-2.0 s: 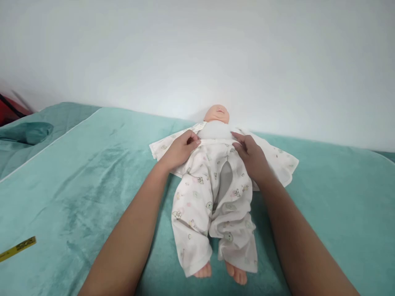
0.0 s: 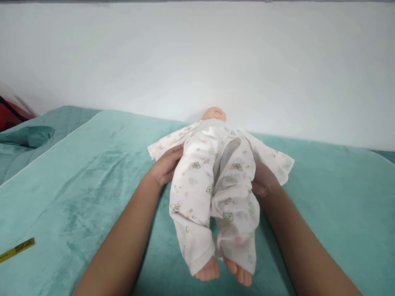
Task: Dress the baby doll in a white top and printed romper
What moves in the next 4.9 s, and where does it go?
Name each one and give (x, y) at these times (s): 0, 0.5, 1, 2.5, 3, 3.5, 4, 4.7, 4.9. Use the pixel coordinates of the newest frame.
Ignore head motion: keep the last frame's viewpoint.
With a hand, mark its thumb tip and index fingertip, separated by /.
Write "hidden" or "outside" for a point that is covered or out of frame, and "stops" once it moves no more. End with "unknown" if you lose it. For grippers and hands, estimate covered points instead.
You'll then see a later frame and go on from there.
white printed romper pants: (213, 191) (211, 189) (213, 204) (213, 199) (214, 196) (212, 191) (205, 210) (202, 217) (202, 228)
left hand: (195, 153)/(197, 148) (195, 153)/(190, 152) (195, 151)/(190, 150) (194, 135)/(194, 137) (189, 132)/(189, 135) (189, 150)/(195, 142) (193, 293)/(185, 249) (185, 276)/(183, 255) (178, 278)/(181, 260)
right hand: (236, 153)/(230, 149) (230, 155)/(231, 155) (232, 155)/(235, 154) (223, 135)/(226, 136) (225, 134)/(229, 137) (236, 153)/(235, 145) (205, 258)/(201, 254) (196, 290)/outside outside

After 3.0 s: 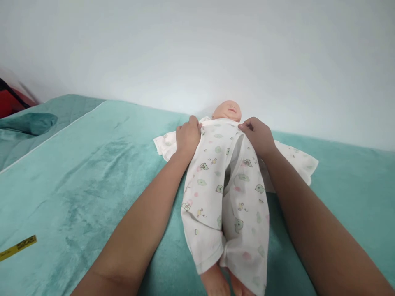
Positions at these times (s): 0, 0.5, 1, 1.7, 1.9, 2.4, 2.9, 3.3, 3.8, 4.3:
white printed romper pants: (225, 197) (224, 192) (225, 230) (221, 242) (225, 264) (228, 242) (234, 287) (229, 266) stops
white long-sleeved baby top: (283, 156) (283, 156) (283, 156) (283, 156) (283, 156) (283, 156) (283, 156) (283, 156) (287, 173) (289, 176)
left hand: (200, 125)/(199, 128) (199, 145)/(206, 136) outside/(196, 256) (195, 285)/(193, 262) (187, 287)/(192, 268) (192, 291)/(198, 272) outside/(210, 290) (170, 231)/(181, 211) (194, 185)/(198, 167) (186, 174)/(191, 171)
right hand: (240, 128)/(243, 132) (253, 150)/(252, 141) (220, 268)/(215, 263) outside outside outside outside (272, 237)/(261, 216) (249, 199)/(245, 198) (251, 204)/(246, 204)

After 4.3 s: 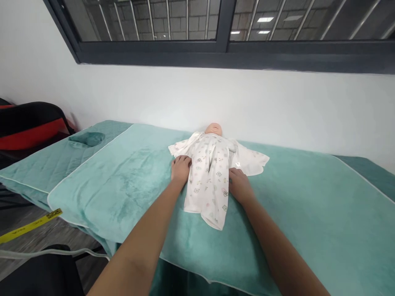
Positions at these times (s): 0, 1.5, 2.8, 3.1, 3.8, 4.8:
white long-sleeved baby top: (238, 156) (235, 161) (208, 157) (204, 152) (203, 156) (207, 152)
left hand: (188, 163)/(191, 163) (178, 164)/(173, 163) (175, 162)/(175, 164) (175, 162)/(174, 164) (176, 161)/(178, 163) (202, 174)/(204, 177)
right hand: (226, 179)/(224, 179) (253, 174)/(259, 171) (199, 143)/(201, 141) unknown

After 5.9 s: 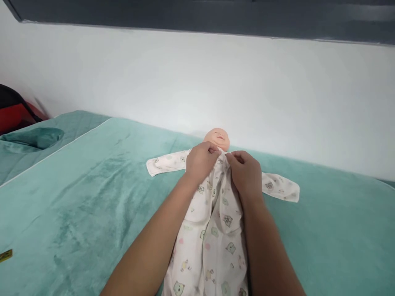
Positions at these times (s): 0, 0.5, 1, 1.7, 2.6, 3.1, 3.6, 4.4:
left hand: (218, 153)/(218, 155) (221, 150)/(221, 151) (219, 151)/(218, 150) (217, 147)/(217, 149) (215, 156)/(218, 146) (215, 151)/(215, 147) (216, 151)/(215, 148) (216, 152)/(220, 150)
right hand: (227, 155)/(226, 160) (224, 153)/(223, 154) (225, 152)/(224, 152) (220, 155)/(218, 152) (217, 159)/(222, 155) (219, 159)/(222, 155) (220, 158)/(221, 153) (222, 159)/(219, 153)

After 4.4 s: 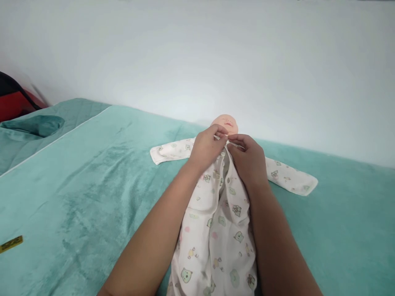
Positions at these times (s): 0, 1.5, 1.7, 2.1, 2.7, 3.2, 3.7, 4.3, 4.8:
left hand: (225, 140)/(229, 137) (227, 154)/(225, 158) (229, 155)/(227, 158) (229, 156)/(227, 158) (226, 158)/(224, 153) (220, 158)/(219, 158) (220, 183)/(217, 183) (222, 179)/(220, 184) (223, 181)/(221, 184)
right hand: (231, 147)/(228, 140) (232, 155)/(231, 159) (234, 155)/(234, 156) (229, 160)/(228, 156) (230, 157)/(227, 154) (229, 157)/(228, 158) (222, 171)/(236, 186) (224, 180)/(232, 194) (229, 177)/(228, 189)

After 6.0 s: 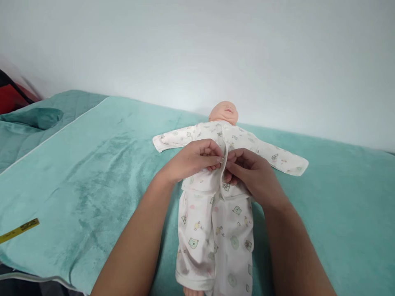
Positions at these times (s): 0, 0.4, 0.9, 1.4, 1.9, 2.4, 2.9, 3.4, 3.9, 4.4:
white long-sleeved baby top: (223, 154) (222, 154) (222, 154) (222, 154) (222, 154) (222, 154) (222, 157) (222, 159) (223, 163) (223, 163)
left hand: (223, 161)/(223, 161) (225, 159)/(223, 159) (220, 163)/(223, 158) (217, 162)/(221, 157) (222, 157)/(220, 155) (221, 159)/(225, 156) (213, 146)/(206, 158) (183, 190)/(190, 179) (179, 192)/(179, 196) (182, 195)/(186, 189)
right hand: (225, 161)/(224, 162) (223, 164)/(225, 164) (221, 165)/(226, 164) (223, 162)/(225, 164) (225, 160)/(226, 162) (225, 159)/(226, 162) (241, 159)/(245, 173) (253, 204)/(257, 192) (252, 215)/(260, 229) (261, 221)/(245, 206)

